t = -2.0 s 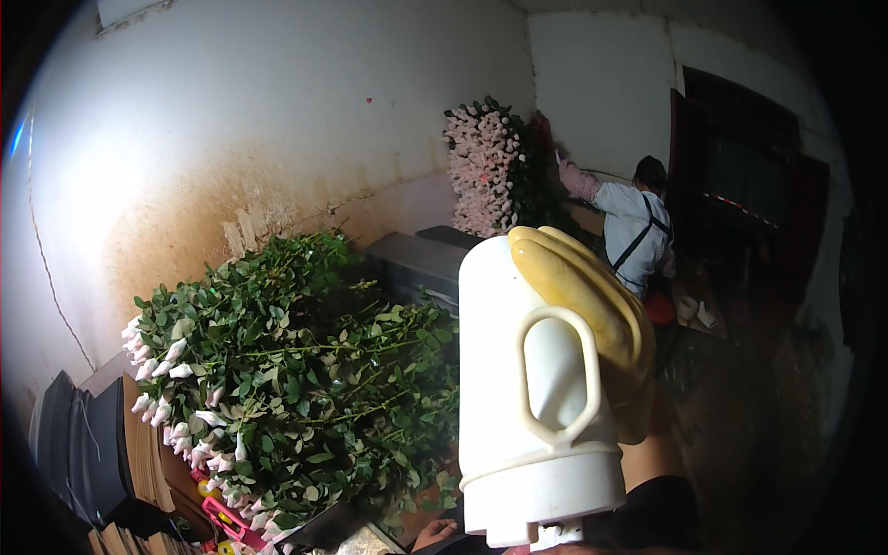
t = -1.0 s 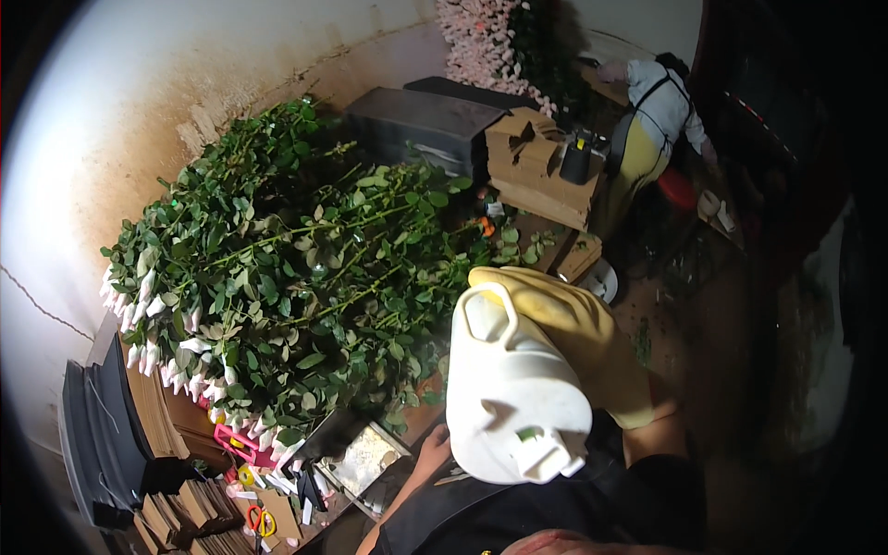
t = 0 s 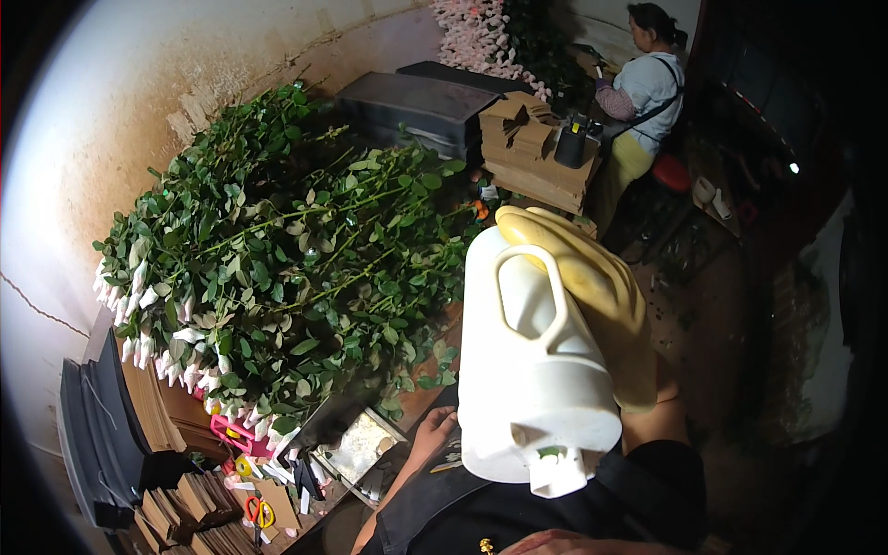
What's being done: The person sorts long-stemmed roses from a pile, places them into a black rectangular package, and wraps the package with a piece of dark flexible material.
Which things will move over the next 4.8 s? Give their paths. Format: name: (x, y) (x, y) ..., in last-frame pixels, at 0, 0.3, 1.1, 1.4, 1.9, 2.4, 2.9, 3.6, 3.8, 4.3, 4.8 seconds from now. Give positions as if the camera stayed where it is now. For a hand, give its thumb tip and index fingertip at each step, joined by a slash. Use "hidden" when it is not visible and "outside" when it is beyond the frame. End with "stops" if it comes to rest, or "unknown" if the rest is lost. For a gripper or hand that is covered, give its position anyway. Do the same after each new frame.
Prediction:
white water bottle: (534, 361) (546, 385) (683, 380) (709, 381) (579, 248) (553, 228) (543, 220) (513, 189) (506, 205) stops
left hand: (453, 415)/(454, 412) (453, 415)/(452, 410) (449, 416)/(450, 410) (450, 415)/(451, 410) (453, 411)/(452, 408) (455, 419)/(453, 415) (459, 429)/(456, 428) (468, 457)/(461, 460) (447, 467)/(440, 464) (335, 490)/(340, 497) (112, 499)/(102, 498)
right hand: (491, 333)/(522, 224) (505, 349)/(538, 236) (576, 382)/(625, 283) (578, 382)/(618, 280) unknown

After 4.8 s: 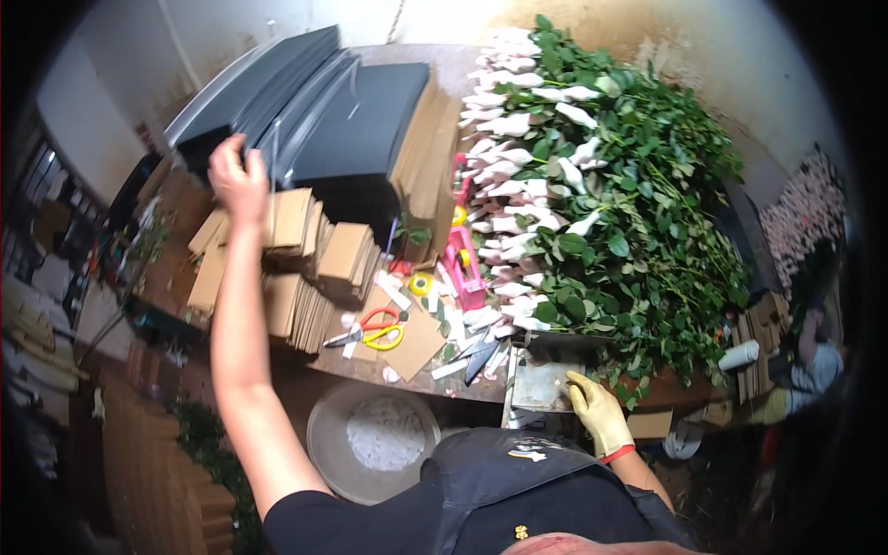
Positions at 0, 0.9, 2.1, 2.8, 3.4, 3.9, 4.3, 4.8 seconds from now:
black corrugated wrapping sheet: (257, 86) (306, 56) (606, 316) (652, 304) (629, 398) (571, 378) (567, 378) (572, 361)
left hand: (254, 155)/(241, 141) (301, 77)/(302, 51) (318, 274)/(330, 291) (497, 445)/(464, 375) (553, 391)/(566, 412) (544, 398)/(547, 362) (541, 402)/(543, 358) (535, 396)/(540, 358)
right hand: (575, 389)/(574, 376) (558, 383)/(566, 351) (737, 326)/(744, 296) (764, 292)/(772, 239) (634, 326)/(641, 313) (567, 335)/(570, 324) (563, 345)/(571, 333) (537, 419)/(531, 405)

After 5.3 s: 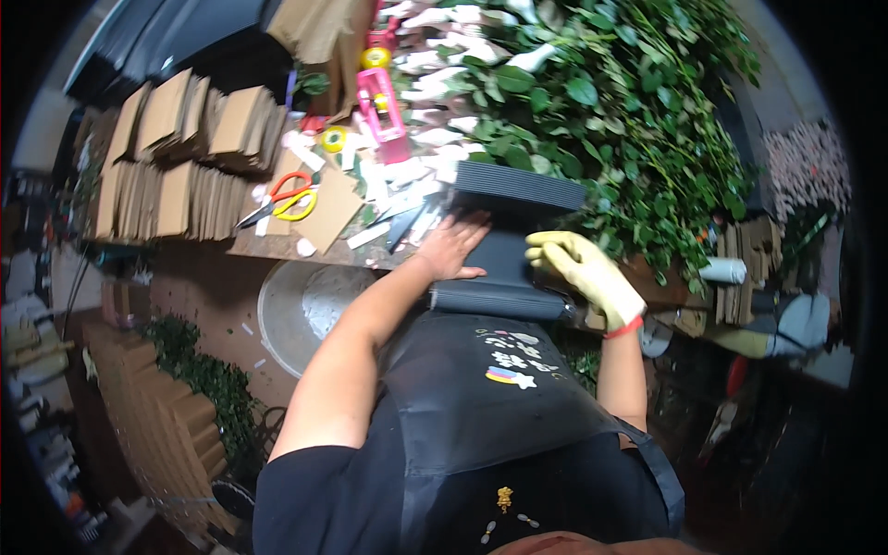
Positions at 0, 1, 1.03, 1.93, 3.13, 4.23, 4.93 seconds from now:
black corrugated wrapping sheet: (506, 250) (507, 224) (510, 224) (515, 243) stops
brown cardboard piece: (330, 212) (355, 239) (354, 239) (483, 246) (477, 246) (470, 241) (470, 240)
stack of cardboard pieces: (246, 126) (246, 126) (246, 126) (246, 126) (298, 202) (325, 198) (325, 198)
left hand: (483, 275)/(484, 224) (494, 255)/(504, 229) (493, 256)/(503, 229) (298, 175)/(293, 178) (277, 231)/(283, 204) (453, 277)/(464, 247) (446, 273)/(463, 243)
right hand: (548, 249)/(535, 244) (375, 230)/(370, 219) (377, 228)/(370, 216) (492, 255)/(500, 266) (488, 259)/(495, 273) (577, 198)/(573, 191) (639, 185)/(638, 176)

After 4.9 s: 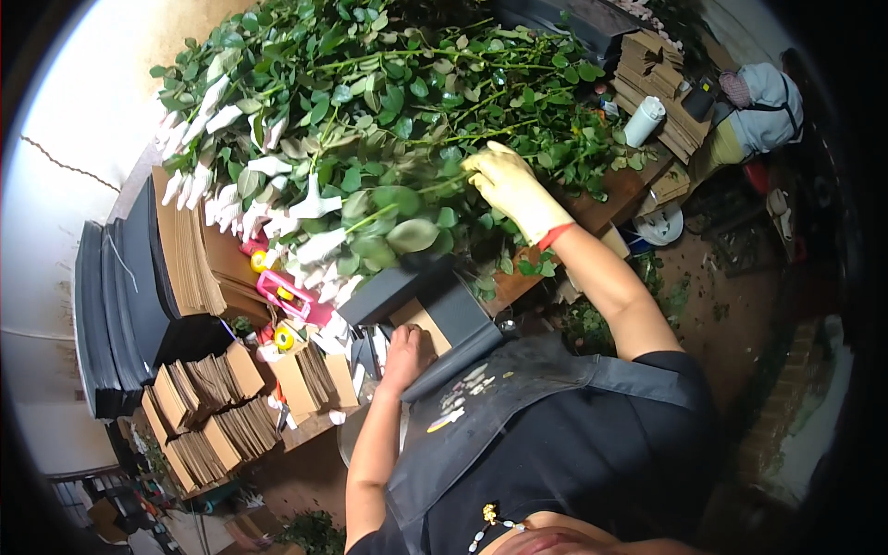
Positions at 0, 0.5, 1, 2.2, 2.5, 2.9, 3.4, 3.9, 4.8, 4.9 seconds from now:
long-stemmed rose: (451, 183) (390, 244) (508, 269) (531, 277) (531, 277) (531, 277) (531, 277) (531, 277) hidden hidden
long-stemmed rose: hidden hidden hidden (467, 176) (417, 64) (520, 148) hidden hidden hidden hidden
long-stemmed rose: hidden hidden hidden hidden hidden hidden hidden (466, 180) (536, 260) (533, 263)
left hand: (431, 360)/(421, 331) (427, 356)/(419, 334) (428, 364)/(399, 327) (436, 359)/(429, 344) (437, 359)/(430, 345) (439, 361)/(430, 346) (438, 361)/(431, 344) (439, 361)/(434, 347) (439, 356)/(410, 321) (437, 355)/(416, 329)
right hand: (477, 173)/(469, 167) (440, 222)/(415, 220) (524, 249)/(514, 255) (514, 167)/(477, 151) (508, 87)/(448, 66) (571, 127)/(544, 114) (439, 170)/(445, 166) (496, 161)/(481, 154) (554, 248)/(539, 248) (552, 252)/(538, 250)

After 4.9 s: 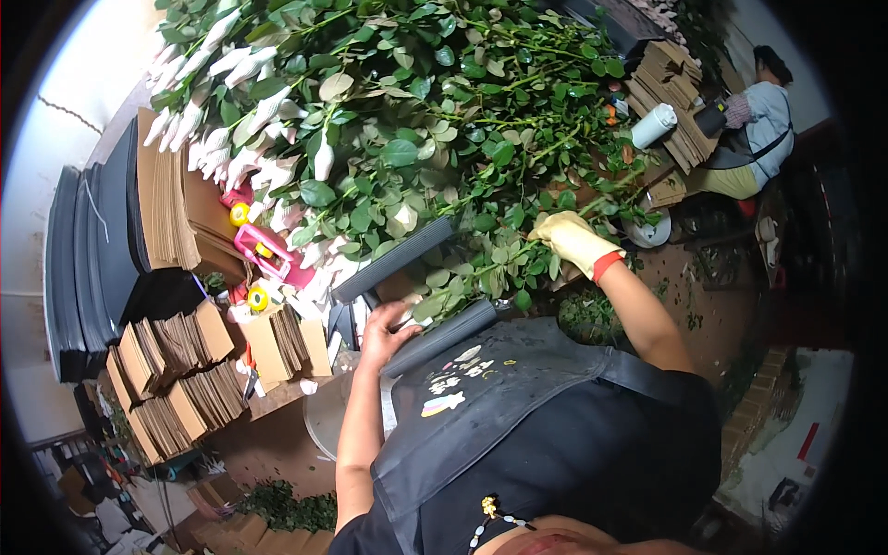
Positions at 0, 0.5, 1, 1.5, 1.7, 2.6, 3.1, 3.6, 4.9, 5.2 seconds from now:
long-stemmed rose: hidden (494, 154) (524, 238) hidden hidden hidden hidden hidden hidden hidden
long-stemmed rose: hidden hidden hidden hidden (506, 196) (500, 172) (524, 221) hidden hidden hidden
left hand: (418, 329)/(399, 299) (409, 320)/(406, 316) (411, 318)/(394, 291) (407, 321)/(397, 300) (410, 319)/(399, 299) (402, 304)/(399, 295) (401, 301)/(376, 278) (394, 307)/(385, 292) stops
right hand: (547, 237)/(533, 233) (515, 155)/(508, 149) (547, 226)/(541, 226) (501, 187)/(499, 186) (517, 196)/(520, 192) (559, 175)/(549, 162) (547, 211)/(539, 208) (470, 131)/(458, 109) (441, 57)/(437, 17) (442, 16)/outside

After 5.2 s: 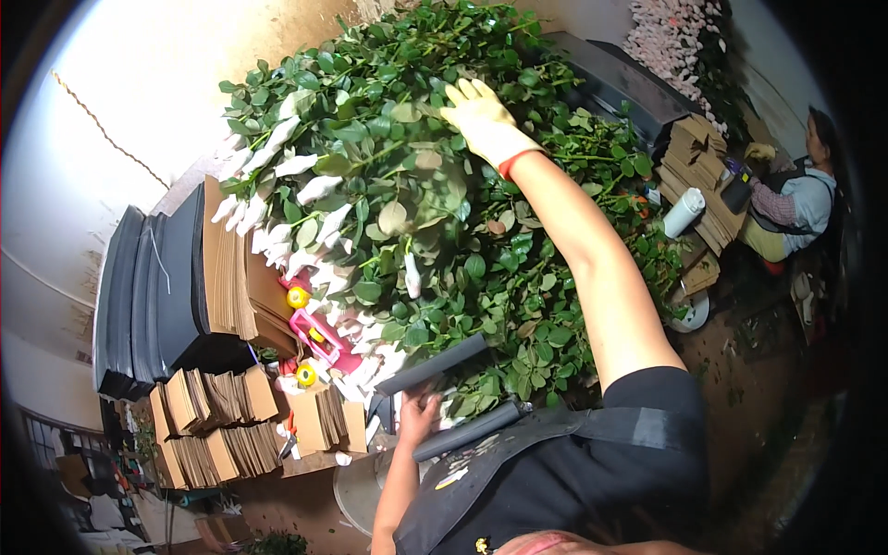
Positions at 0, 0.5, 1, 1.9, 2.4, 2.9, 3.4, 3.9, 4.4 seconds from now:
long-stemmed rose: hidden (491, 276) (391, 119) (359, 71) hidden hidden hidden hidden hidden
long-stemmed rose: hidden hidden hidden (396, 161) (396, 161) (414, 175) (508, 144) (536, 332) (524, 355)
left hand: (439, 398)/(431, 386) (438, 398)/(433, 388) (443, 401)/(438, 394) (446, 409)/(442, 405) (444, 413)/(439, 409) (440, 407)/(437, 412) (441, 398)/(433, 388) (448, 400)/(442, 393) (449, 390)/(441, 381)
right hand: (479, 127)/(447, 102) (497, 265)/(492, 265) (430, 95)/(394, 90) (387, 72)/(368, 64) (380, 63)/(368, 47) (427, 179)/(418, 176) (559, 149)/(527, 134) (565, 314)/(552, 310) (458, 383)/(462, 369)

